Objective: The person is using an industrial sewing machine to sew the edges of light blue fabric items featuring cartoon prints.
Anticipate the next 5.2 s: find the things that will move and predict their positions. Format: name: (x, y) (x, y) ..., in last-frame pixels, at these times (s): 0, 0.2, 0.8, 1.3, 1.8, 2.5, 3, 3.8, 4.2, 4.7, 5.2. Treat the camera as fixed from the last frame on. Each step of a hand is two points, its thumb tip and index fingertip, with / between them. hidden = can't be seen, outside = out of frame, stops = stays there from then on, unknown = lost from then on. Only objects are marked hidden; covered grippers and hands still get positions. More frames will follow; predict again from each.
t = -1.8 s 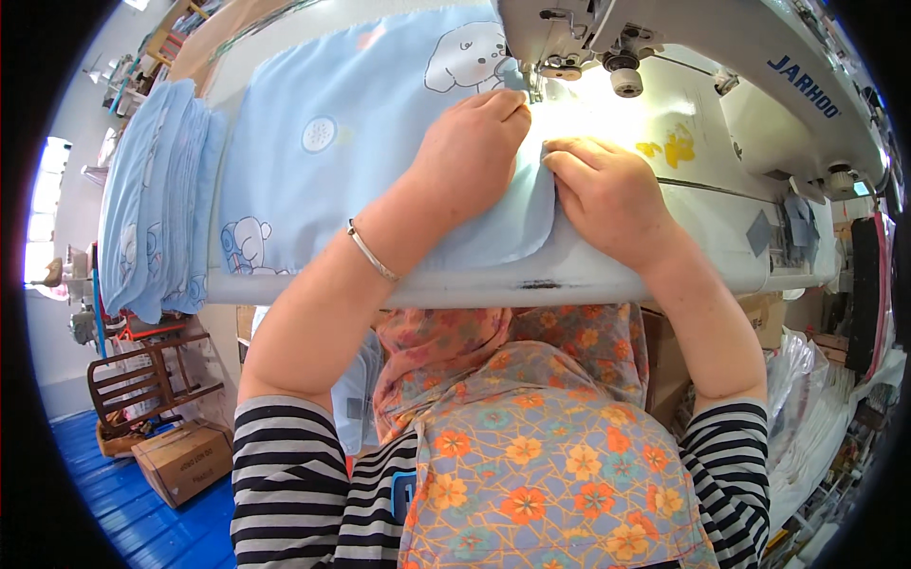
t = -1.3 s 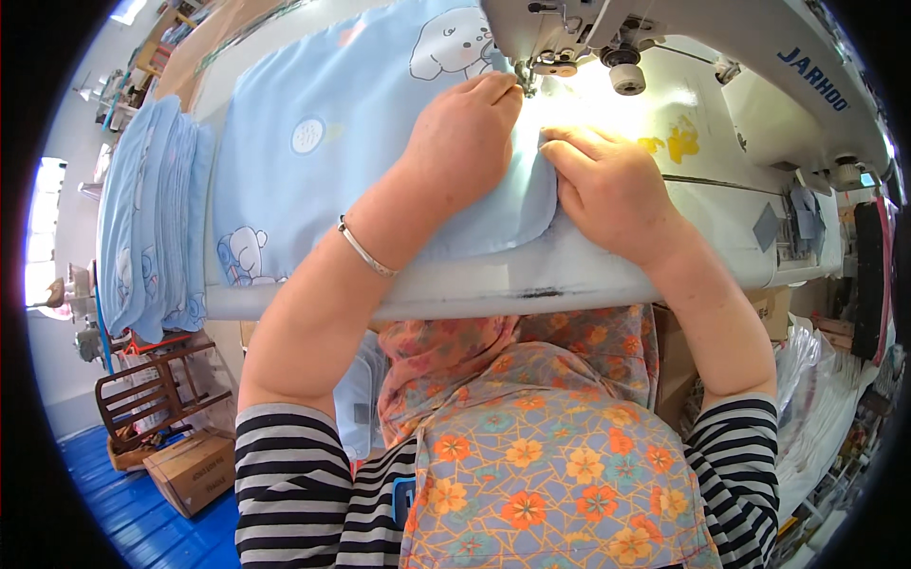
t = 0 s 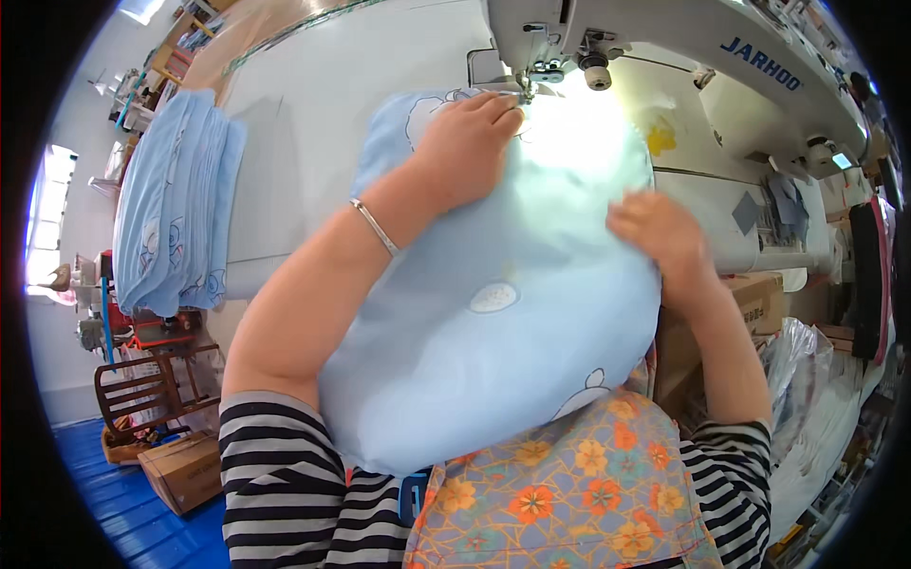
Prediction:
light blue cartoon-print cloth: (498, 277) (519, 289) (520, 282) (521, 275) (667, 195) (632, 155) (627, 140) (484, 62) (479, 64) (475, 50) (464, 49)
left hand: (506, 137)/(518, 120) (513, 145)/(524, 119) (513, 127)/(523, 107) (510, 121)/(516, 104) (509, 159)/(517, 116) (538, 166)/(530, 132) (531, 151)/(523, 116) (526, 153)/(521, 120) (529, 152)/(520, 110) (525, 124)/(520, 94) (482, 110)/(498, 89)
right hand: (645, 228)/(624, 215) (664, 237)/(646, 220) (663, 224)/(646, 208) (679, 262)/(664, 239) (752, 248)/(770, 194) (668, 237)/(641, 210) unknown

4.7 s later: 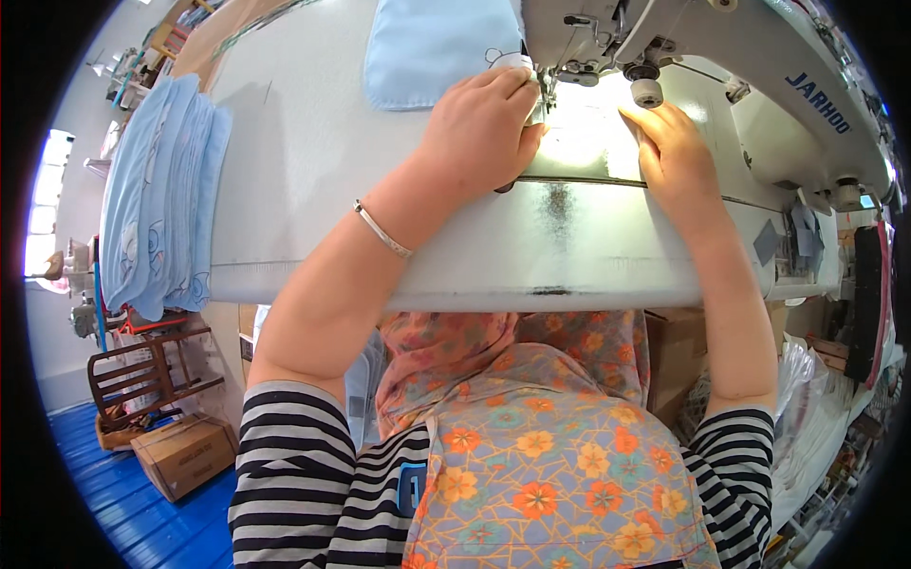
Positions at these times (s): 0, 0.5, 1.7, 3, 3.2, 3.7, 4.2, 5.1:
light blue cartoon-print cloth: (484, 36) (471, 34) (278, 379) (348, 390) stops
light blue cloth with puppy print: (144, 188) (144, 188) (144, 188) (133, 168) (246, 111) (362, 184) (363, 183) (366, 168)
small gray fabric patch: hidden (525, 92) hidden (370, 419) (370, 419) hidden hidden hidden
small gray fabric patch: (766, 242) (766, 242) (766, 242) (766, 242) (760, 234) (587, 155) (517, 138) (527, 117)
left hand: (539, 124)/(534, 90) (490, 105)/(510, 82) (330, 428)/(321, 410) (91, 229)/(87, 207) (281, 255)/(297, 204) (506, 246)/(512, 203) (499, 159)/(511, 131) (518, 149)/(522, 126)
right hand: (647, 133)/(627, 107) (643, 130)/(633, 111) (671, 111)/(659, 91) (743, 252)/(743, 232) (759, 251)/(764, 232) (624, 177)/(600, 150) (559, 245)/(541, 209) (557, 199)/(542, 186)

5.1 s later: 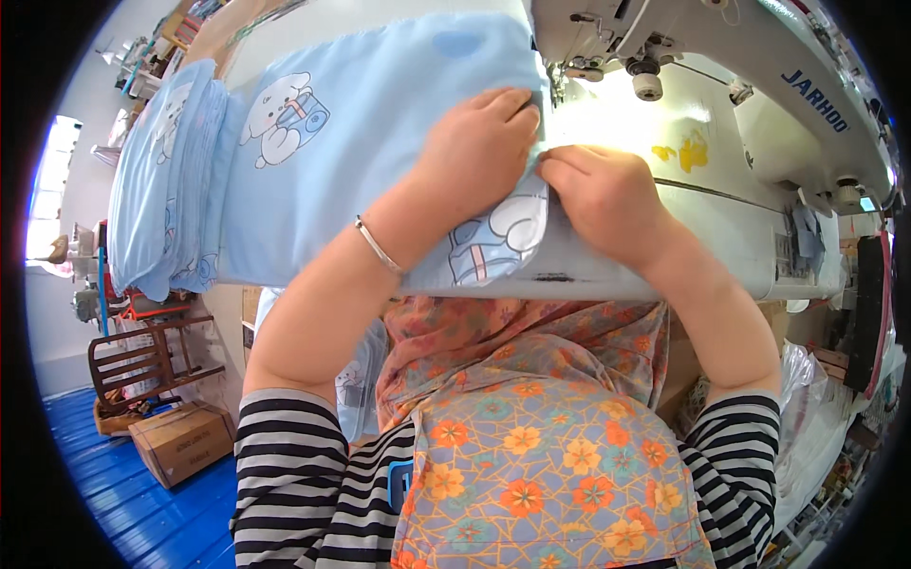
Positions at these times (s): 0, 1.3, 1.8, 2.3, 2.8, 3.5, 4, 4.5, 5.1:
light blue cloth with puppy print: (382, 154) (397, 142) (393, 127) (392, 129) (491, 268) (527, 280) (530, 280) (606, 293) (647, 181)
small gray fabric patch: (537, 111) (537, 89) (535, 68) (534, 65) hidden hidden hidden hidden hidden
left hand: (527, 141)/(532, 120) (529, 147)/(543, 130) (531, 120)/(542, 106) (531, 108)/(543, 92) (540, 134)/(543, 108) (551, 132)/(545, 99) (552, 130)/(546, 99) (534, 118)/(531, 91) (572, 169)/(551, 113)
right hand: (564, 190)/(550, 176) (585, 183)/(574, 169) (587, 178)/(575, 161) (553, 217)/(534, 197) (646, 259)/(628, 238) (681, 224)/(664, 200) (682, 229)/(668, 201) (710, 285)/(712, 258) (674, 166)/(643, 118)

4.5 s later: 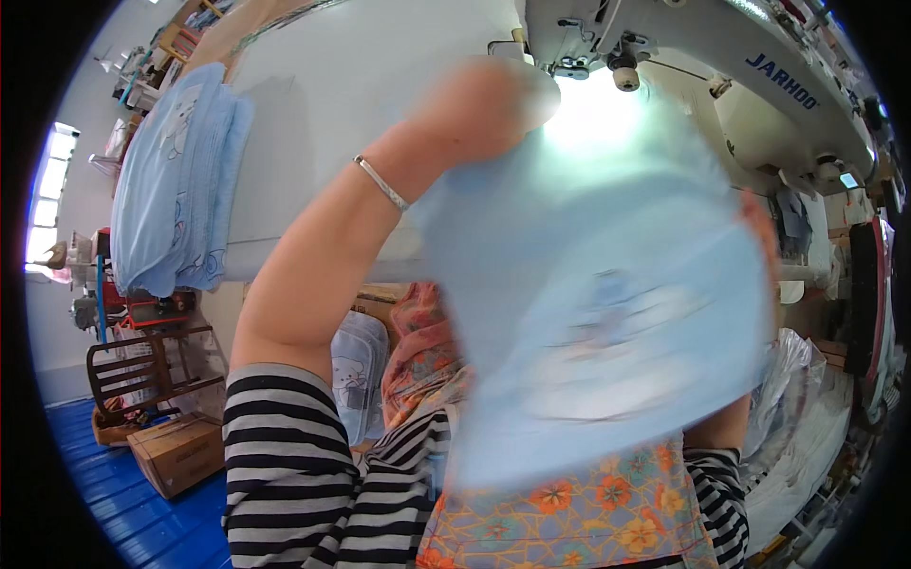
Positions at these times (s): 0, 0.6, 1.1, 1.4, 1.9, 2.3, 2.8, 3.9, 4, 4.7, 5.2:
light blue cloth with puppy print: (598, 284) (631, 177) (631, 162) (633, 145) (629, 142) (600, 105) (492, 57) (474, 32) (474, 32) (364, 250) (280, 378)
small gray fabric patch: hidden hidden (522, 91) (520, 78) (520, 71) hidden hidden hidden hidden (359, 346) (329, 404)
left hand: (521, 120)/(517, 96) (558, 165)/(536, 115) (550, 166)/(535, 123) (538, 142)/(530, 104) (534, 133)/(530, 99) (527, 119)/(521, 95) (532, 144)/(522, 108) (496, 97)/(512, 79) (496, 97)/(512, 78) (340, 332)/(338, 309) (330, 415)/(320, 399)
right hand: (696, 264)/(695, 239) (653, 157)/(622, 115) (685, 248)/(650, 210) (687, 221)/(651, 183) (687, 205)/(650, 173) (685, 105)/(658, 78) (624, 120)/(606, 103) (629, 115)/(628, 100) (629, 116)/(629, 101) (653, 107)/(643, 89) (662, 101)/(654, 85)

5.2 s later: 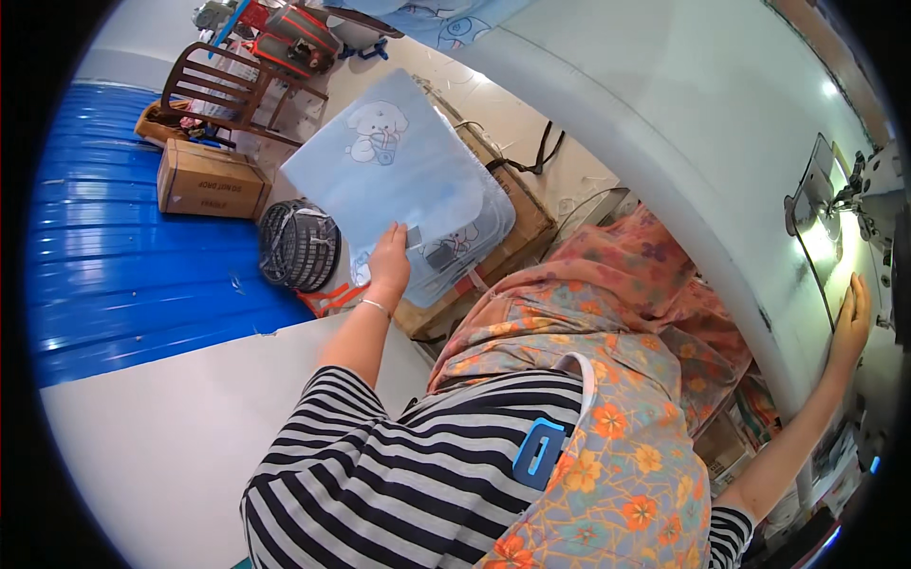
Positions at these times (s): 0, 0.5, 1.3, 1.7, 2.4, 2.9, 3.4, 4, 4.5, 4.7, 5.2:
light blue cloth with puppy print: (387, 178) (542, 253) stops
light blue cartoon-print cloth: (434, 17) (434, 17) (637, 43) (651, 105) (655, 118) (656, 115) (677, 119) (681, 109) (686, 104) (689, 96) (694, 96)
small gray fabric patch: (411, 238) (441, 256) stops
small gray fabric patch: hidden hidden (835, 435) (848, 435) (794, 229) (794, 229) (811, 221) (818, 205) (823, 192) (826, 183) (828, 176)
left hand: (399, 246)/(404, 226) outside (671, 182)/(703, 174) (768, 226)/(783, 206) (780, 227)/(794, 218) (778, 226)/(796, 220) (799, 229)/(809, 222) (804, 215)/(813, 215) (794, 217)/(809, 216) (799, 206)/(812, 209) (806, 197)/(815, 203)
right hand: (853, 291)/(856, 275) (849, 305)/(853, 288) (832, 444)/(840, 443) (840, 442)/(852, 429) (816, 292)/(821, 278) (749, 295)/(767, 263) (795, 285)/(797, 268) (802, 272)/(803, 255) (798, 280)/(802, 256) (799, 277)/(803, 251) (802, 274)/(805, 248)

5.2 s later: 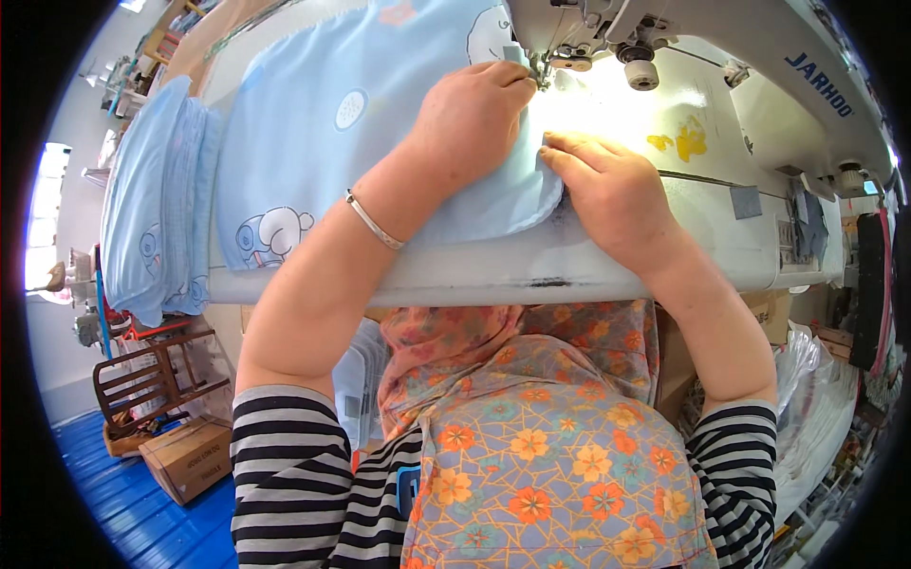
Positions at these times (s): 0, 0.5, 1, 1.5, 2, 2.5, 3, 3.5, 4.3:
light blue cartoon-print cloth: (382, 125) (471, 269) (518, 295) (520, 279) (520, 278) (628, 315) (649, 173) (654, 158) (633, 143)
small gray fabric patch: (512, 55) hidden hidden hidden (523, 75) (533, 71) (517, 86) (519, 83) (513, 58)
left hand: (510, 105)/(527, 93) (502, 114)/(513, 107) (532, 133)/(530, 107) (531, 113)/(531, 83) (531, 117)/(525, 91) (534, 119)/(525, 92) (548, 163)/(543, 122) (544, 164)/(539, 126) (536, 126)/(529, 92)
right hand: (572, 173)/(549, 151) (641, 202)/(622, 184) (678, 243)/(661, 216) (679, 224)/(661, 197) (682, 229)/(662, 205) (764, 236)/(748, 205) (735, 219)/(740, 144) (719, 249)/(723, 223) (702, 208)/(691, 169)

